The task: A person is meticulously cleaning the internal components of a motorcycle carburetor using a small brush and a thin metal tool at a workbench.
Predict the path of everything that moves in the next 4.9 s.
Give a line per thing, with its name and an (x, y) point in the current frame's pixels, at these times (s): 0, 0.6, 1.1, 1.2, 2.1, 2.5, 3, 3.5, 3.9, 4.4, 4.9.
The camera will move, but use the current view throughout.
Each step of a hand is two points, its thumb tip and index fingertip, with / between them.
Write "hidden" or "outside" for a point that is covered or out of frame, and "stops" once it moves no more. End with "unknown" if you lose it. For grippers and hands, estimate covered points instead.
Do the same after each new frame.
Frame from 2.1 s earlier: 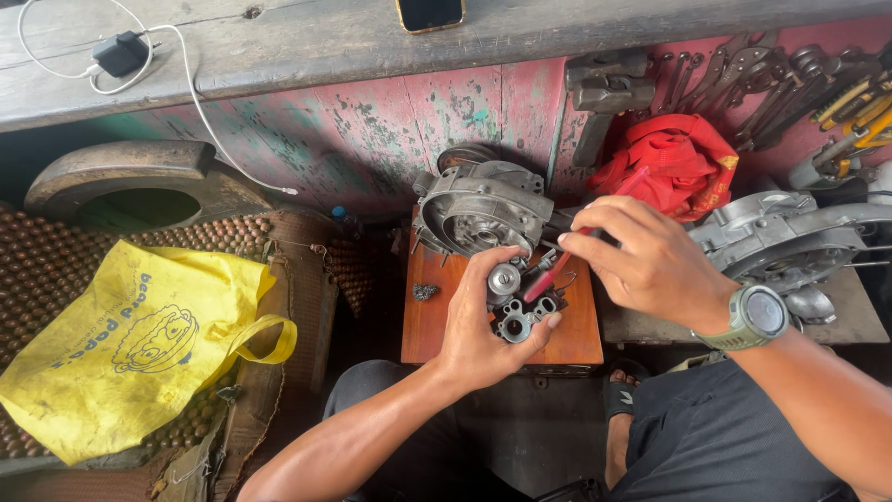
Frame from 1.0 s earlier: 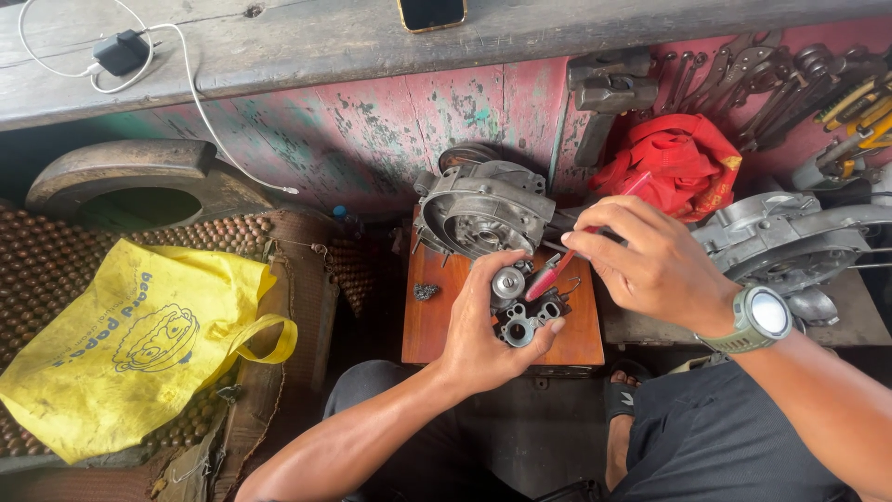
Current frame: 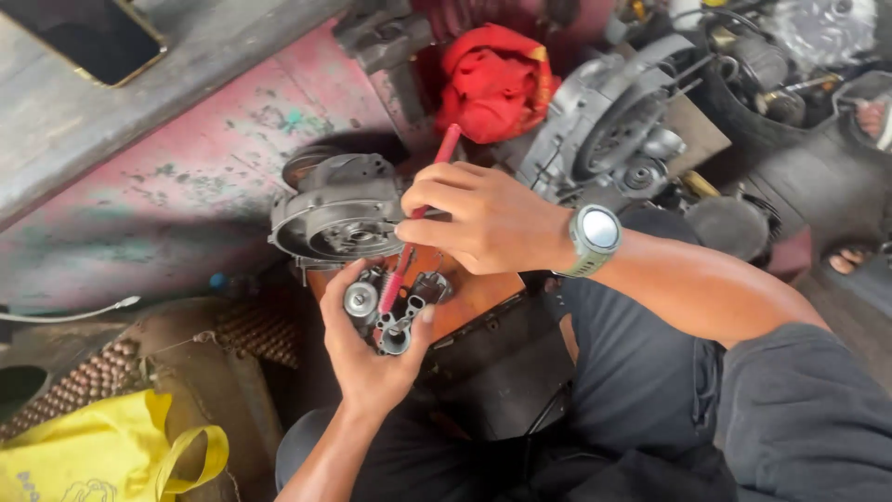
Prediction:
small metal carburetor: (389, 310) (402, 313) (402, 309) (401, 311) (433, 338) (450, 347) (447, 347) (449, 345) (452, 346) (436, 381) (403, 426)
red toothbrush: (417, 219) (440, 214) (433, 256) (432, 256) (465, 226) (470, 289) (476, 286) (486, 291) (485, 289) (466, 319) (432, 362)
left hand: (426, 305)/(357, 262) (444, 312)/(373, 266) (447, 312)/(379, 264) (445, 314)/(378, 266) (472, 345)/(427, 293) (484, 359)/(439, 297) (479, 359)/(438, 299) (483, 356)/(440, 300) (485, 358)/(445, 302) (466, 399)/(424, 341) (432, 444)/(388, 385)
right hand: (413, 237)/(412, 232) (439, 220)/(424, 225) (434, 268)/(419, 270) (436, 264)/(418, 269) (469, 224)/(460, 218) (475, 289)/(475, 298) (486, 285)/(483, 293) (499, 293)/(476, 299) (496, 291)/(474, 291) (472, 319)/(461, 325) (439, 348)/(428, 373)

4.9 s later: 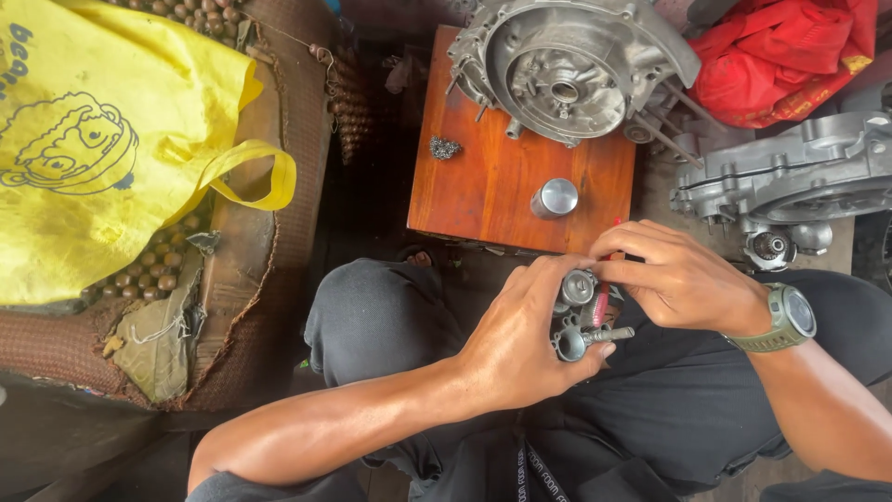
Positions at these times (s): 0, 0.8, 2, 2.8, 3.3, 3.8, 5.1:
small metal carburetor: (580, 315) (594, 296) (640, 289) (638, 288) (636, 287) (637, 285) (641, 278)
red toothbrush: (608, 271) (647, 257) (686, 271) (683, 270) (687, 263) (686, 263) (703, 259)
left hand: (607, 353)/(593, 267) (624, 328)/(602, 244) (665, 322)/(653, 243) (663, 319)/(650, 244) (662, 317)/(650, 243) (664, 314)/(650, 240) (673, 308)/(654, 231)
right hand: (625, 263)/(596, 278) (658, 254)/(631, 252) (702, 282)/(670, 267) (698, 284)/(666, 267) (704, 278)/(673, 257) (700, 275)/(671, 258) (715, 266)/(693, 247)

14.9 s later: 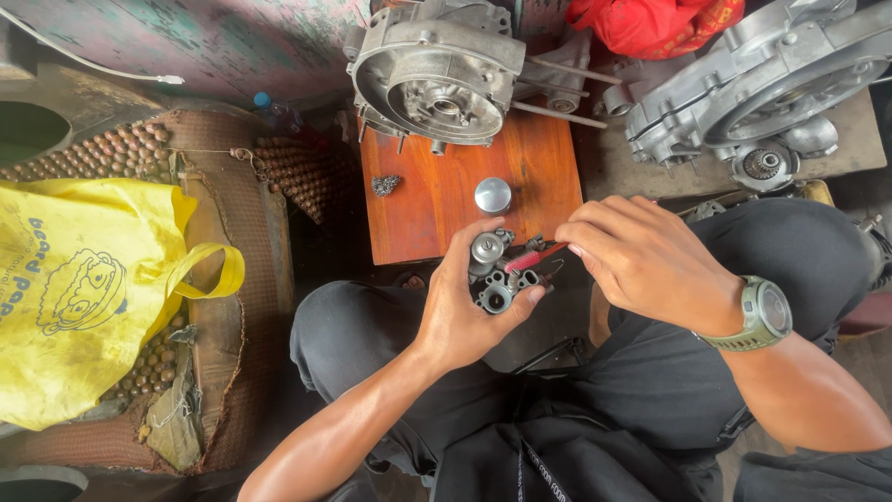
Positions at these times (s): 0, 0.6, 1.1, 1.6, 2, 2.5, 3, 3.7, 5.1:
small metal carburetor: (499, 273) (591, 273) (553, 219) (453, 99) (436, 89) (409, 83) (403, 79) (390, 98) (396, 140)
red toothbrush: (574, 240) (681, 258) (679, 171) (611, 104) (614, 96) (606, 107) (599, 115) (581, 121) (561, 120)
grey crankcase half with long studs: (436, 75) (436, 75) (436, 75) (449, 72) (447, 73) (439, 76) (435, 77) (415, 78) (390, 72)
left hand: (541, 292)/(502, 224) (624, 299)/(606, 227) (585, 234)/(557, 167) (487, 114)/(449, 43) (466, 109)/(439, 48) (432, 95)/(409, 36) (428, 94)/(403, 36) (424, 117)/(385, 51) (432, 160)/(398, 100)
right hand: (583, 246)/(566, 238) (694, 258)/(673, 255) (651, 200)/(652, 156) (588, 137)/(611, 89) (585, 133)/(611, 101) (577, 140)/(604, 103) (574, 143)/(599, 104) (553, 150)/(587, 122) (531, 145)/(564, 118)

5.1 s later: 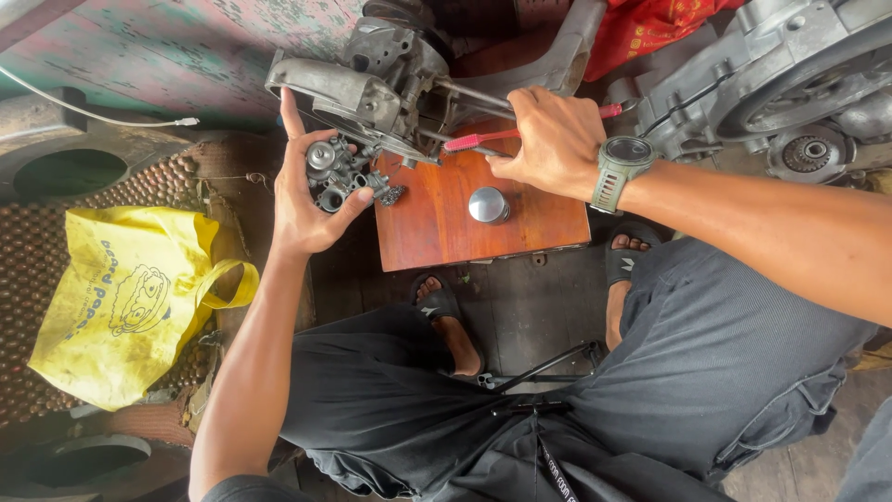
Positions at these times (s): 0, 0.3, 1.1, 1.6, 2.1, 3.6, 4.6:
small metal carburetor: (337, 173) (345, 180) (370, 202) (365, 226) (376, 220) (395, 231) (403, 240)
grey crankcase half with long studs: (367, 92) (366, 92) (363, 134) (366, 158) (369, 181) (364, 148) (367, 138)
left hand: (370, 190)/(340, 133) (378, 197)/(348, 144) (401, 224)/(376, 166) (394, 242)/(364, 188) (406, 241)/(373, 178) (417, 256)/(400, 206) (420, 266)/(410, 217)
right hand: (497, 158)/(529, 127) (495, 159)/(528, 125) (479, 161)/(502, 125) (489, 152)/(544, 142) (490, 155)/(534, 129) (482, 162)/(497, 116) (485, 161)/(515, 116)

